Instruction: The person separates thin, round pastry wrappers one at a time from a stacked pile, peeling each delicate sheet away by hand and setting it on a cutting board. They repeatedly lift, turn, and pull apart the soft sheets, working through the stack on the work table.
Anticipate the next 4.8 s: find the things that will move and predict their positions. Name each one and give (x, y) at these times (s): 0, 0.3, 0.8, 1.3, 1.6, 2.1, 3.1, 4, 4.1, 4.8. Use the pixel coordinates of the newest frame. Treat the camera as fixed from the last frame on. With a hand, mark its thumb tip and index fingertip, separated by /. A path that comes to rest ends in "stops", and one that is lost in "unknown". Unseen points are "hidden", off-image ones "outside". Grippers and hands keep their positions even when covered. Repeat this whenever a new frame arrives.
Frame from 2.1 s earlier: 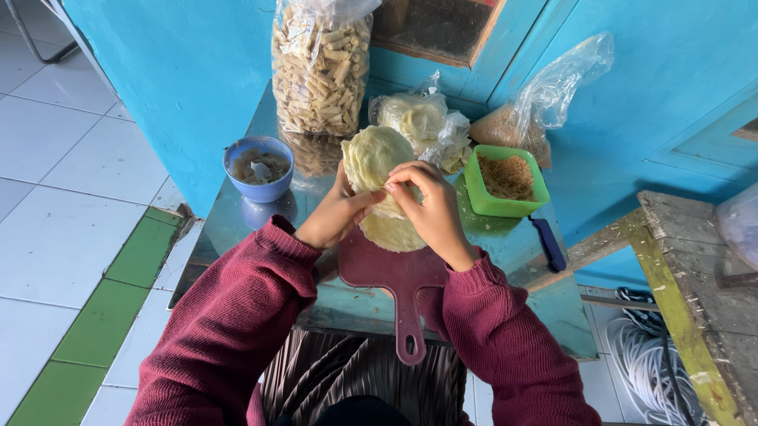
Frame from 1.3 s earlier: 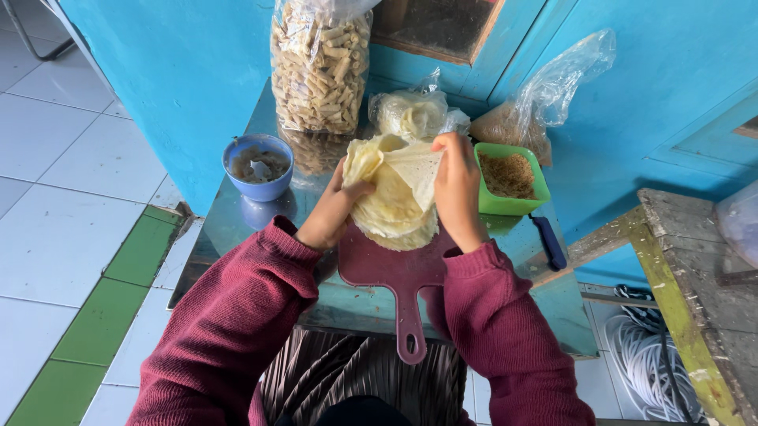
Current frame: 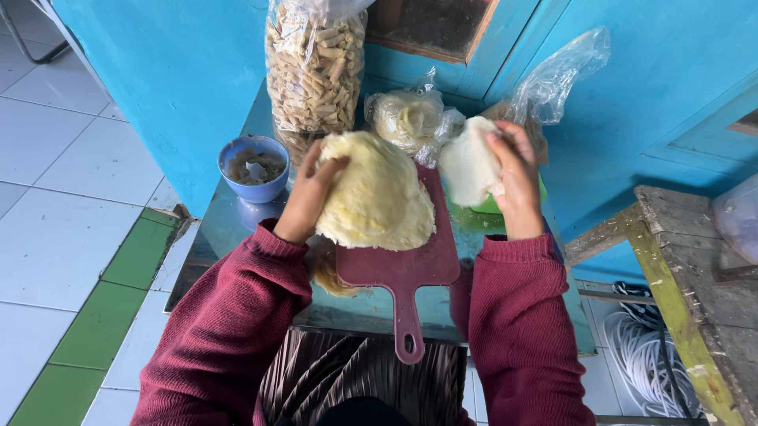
stack of pale yellow pastry wrappers: (367, 187) (331, 158) (330, 157) (338, 162) (346, 163) (362, 165) (370, 167) (378, 185) (374, 183) (367, 191)
thin round pastry wrapper: (470, 163) (430, 188) (398, 207) (396, 213) (395, 213) (391, 220) (391, 220) hidden hidden hidden
thin round pastry wrapper: hidden hidden hidden hidden hidden hidden hidden (399, 168) (391, 162) (376, 164)
left hand: (342, 160)/(339, 140) (304, 138)/(296, 121) (300, 138)/(294, 120) (317, 141)/(310, 121) (325, 142)/(317, 122) (349, 165)/(347, 136) (375, 197)/(353, 142) (373, 188)/(360, 150) (374, 185)/(365, 153) (368, 178)/(362, 154)
right hand: (490, 130)/(492, 119) (440, 149)/(437, 136) (369, 229)/(373, 211) (413, 190)/(423, 187) (413, 185)/(420, 183) (387, 203)/(392, 189) (396, 190)/(399, 183) (419, 170)/(418, 163) (397, 176)/(411, 159) (383, 169)/(394, 167)

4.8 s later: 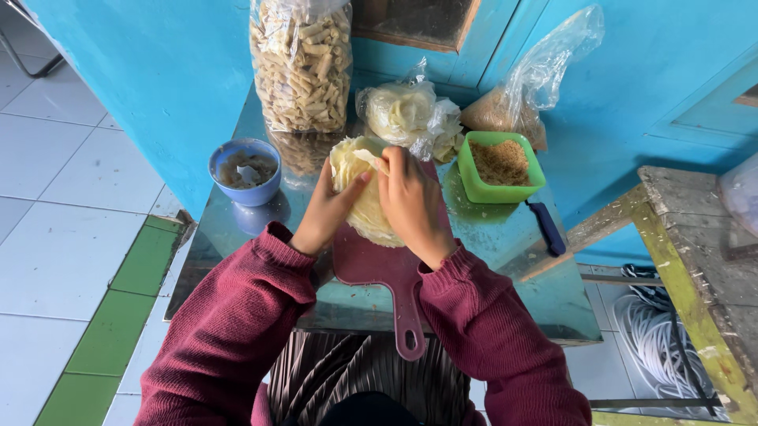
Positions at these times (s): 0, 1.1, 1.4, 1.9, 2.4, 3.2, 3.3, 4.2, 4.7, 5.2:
stack of pale yellow pastry wrappers: (365, 187) (313, 154) (316, 154) (329, 157) (333, 158) (355, 158) (354, 155) (366, 168) (361, 172) (361, 161)
thin round pastry wrapper: (372, 160) (393, 190) (389, 204) (390, 209) (389, 210) (386, 219) stops
thin round pastry wrapper: hidden hidden hidden hidden hidden hidden hidden (389, 154) (384, 155) (373, 164)
left hand: (365, 174)/(357, 150) (272, 145)/(287, 133) (275, 144)/(297, 133) (301, 147)/(306, 130) (303, 148)/(308, 135) (340, 157)/(337, 131) (341, 162)/(341, 133) (365, 172)/(349, 141) (356, 170)/(351, 143) (351, 175)/(341, 139)
right hand: (379, 164)/(389, 162) (391, 194)/(387, 180) (396, 233)/(396, 220) (407, 179)/(410, 165) (399, 175)/(400, 172) (401, 163)/(404, 154) (371, 188)/(378, 172) (412, 139)/(412, 128) (402, 154)/(396, 135) (392, 179)/(388, 173)

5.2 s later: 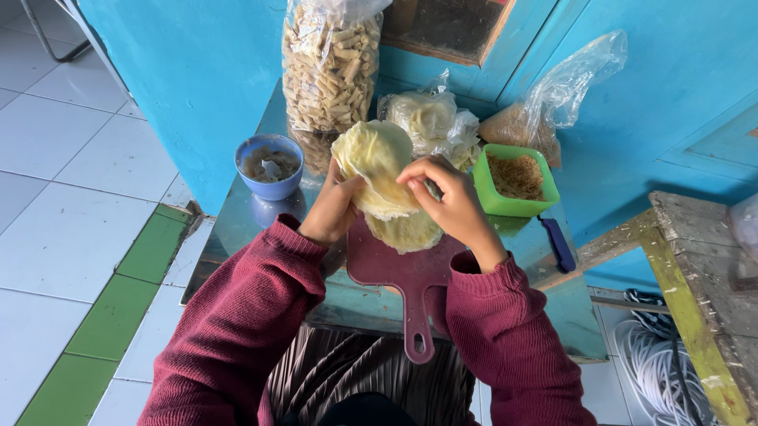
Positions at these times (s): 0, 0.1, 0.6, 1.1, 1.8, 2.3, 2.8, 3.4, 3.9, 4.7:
stack of pale yellow pastry wrappers: (375, 166) (373, 163) (371, 169) (378, 167) (381, 170) (381, 173) (379, 174) (380, 177) (383, 195) (361, 174)
thin round pastry wrapper: (388, 169) (386, 168) (390, 176) (384, 176) (394, 193) (394, 188) (392, 191) (419, 185) (399, 173) (466, 178)
left hand: (365, 178)/(357, 142) (362, 175)/(354, 141) (368, 168)/(374, 151) (382, 186)/(384, 165) (389, 188)/(390, 159) (388, 190)/(388, 159) (382, 190)/(381, 160) (375, 180)/(380, 161) (384, 184)/(395, 167) (332, 151)/(352, 151)
right hand: (406, 185)/(402, 179) (398, 201)/(404, 188) (404, 180)/(398, 175) (389, 187)/(392, 172) (400, 188)/(400, 168) (410, 182)/(411, 169) (399, 187)/(395, 177) (435, 170)/(428, 154) (411, 166)/(402, 158) (486, 128)/(485, 139)

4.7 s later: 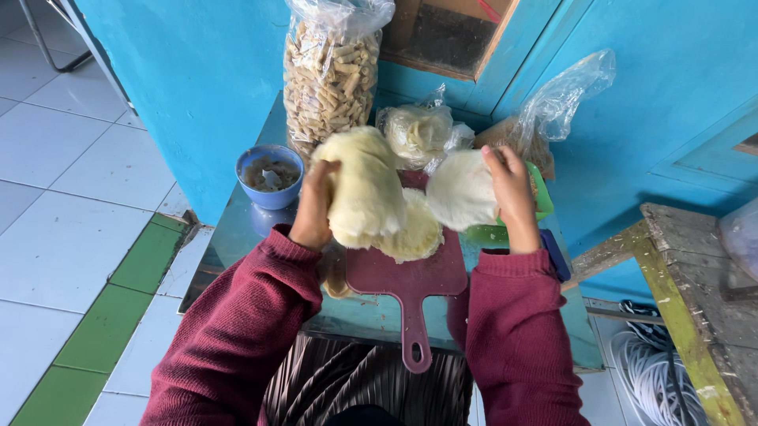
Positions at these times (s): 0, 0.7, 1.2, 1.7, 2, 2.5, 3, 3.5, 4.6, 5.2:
stack of pale yellow pastry wrappers: (359, 185) (336, 166) (340, 168) (341, 168) (340, 169) (341, 170) (344, 169) (346, 170) (365, 160) (379, 173)
thin round pastry wrapper: (462, 189) (409, 211) (416, 200) (462, 181) (407, 216) (405, 219) (405, 221) (403, 222) stops
left hand: (331, 162)/(350, 162) (307, 153)/(321, 146) (312, 153)/(326, 144) (312, 152)/(327, 147) (312, 154)/(327, 148) (314, 153)/(329, 148) (319, 154)/(334, 146) (320, 154)/(333, 148) (346, 157)/(350, 142) (370, 190)/(373, 154)
right hand: (482, 140)/(481, 151) (380, 222)/(381, 212) (431, 187)/(432, 189) (471, 168)/(469, 167) (387, 241)/(391, 231) (385, 237)/(390, 228) (423, 198)/(431, 192) (418, 200)/(425, 184) (381, 230)/(395, 185) (414, 190)/(417, 177)

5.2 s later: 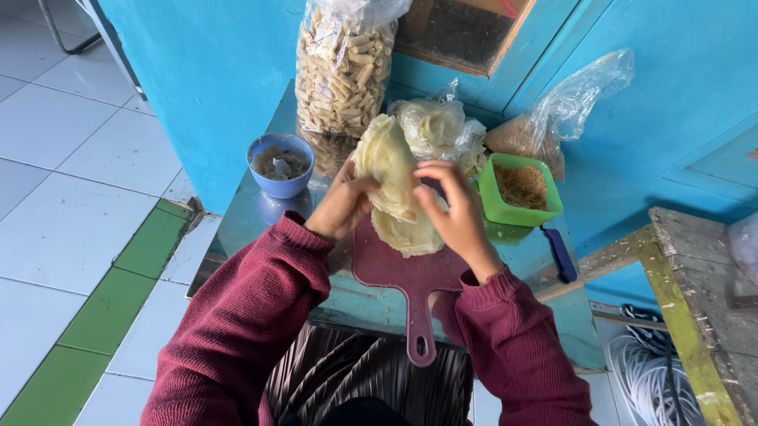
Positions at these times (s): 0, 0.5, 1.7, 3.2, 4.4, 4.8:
stack of pale yellow pastry wrappers: (387, 167) (386, 168) (369, 171) (353, 178) (381, 170) (380, 172)
thin round pastry wrapper: hidden (419, 167) (462, 166) (413, 210) (408, 221) (408, 221)
left hand: (377, 184)/(381, 148) (387, 178)/(378, 148) (346, 162)/(352, 163) (324, 154)/(330, 158) (361, 174)/(370, 139) (360, 176)/(379, 165)
right hand: (422, 185)/(426, 172) (428, 175)/(425, 170) (496, 142)/(510, 133) (396, 237)/(398, 232) (432, 183)/(430, 158) (412, 212)/(396, 188)

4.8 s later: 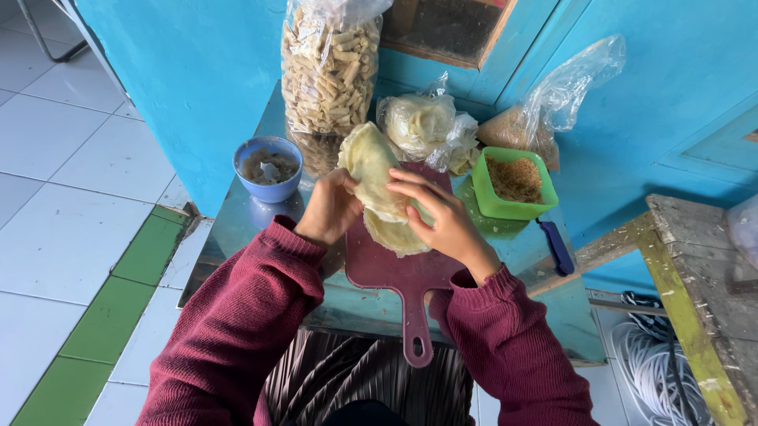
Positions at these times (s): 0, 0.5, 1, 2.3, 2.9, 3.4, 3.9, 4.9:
stack of pale yellow pastry wrappers: (373, 170) (378, 174) (394, 192) (389, 204) (390, 191) (327, 163) (331, 167) (336, 169)
thin round pastry wrapper: hidden hidden (402, 183) (393, 176) (458, 157) (449, 188) (404, 209) (403, 215)
left hand: (354, 175)/(373, 163) (357, 165)/(379, 162) (382, 179)/(401, 167) (375, 170)/(382, 163) (356, 158)/(369, 153) (291, 135)/(309, 118) (297, 136)/(318, 120) (304, 139)/(322, 121)
right hand: (407, 210)/(389, 186) (399, 211)/(391, 194) (418, 172)/(418, 167) (391, 179)/(399, 169) (489, 108)/(479, 136) (469, 139)/(455, 137) (372, 231)/(383, 212) (417, 184)/(418, 172)

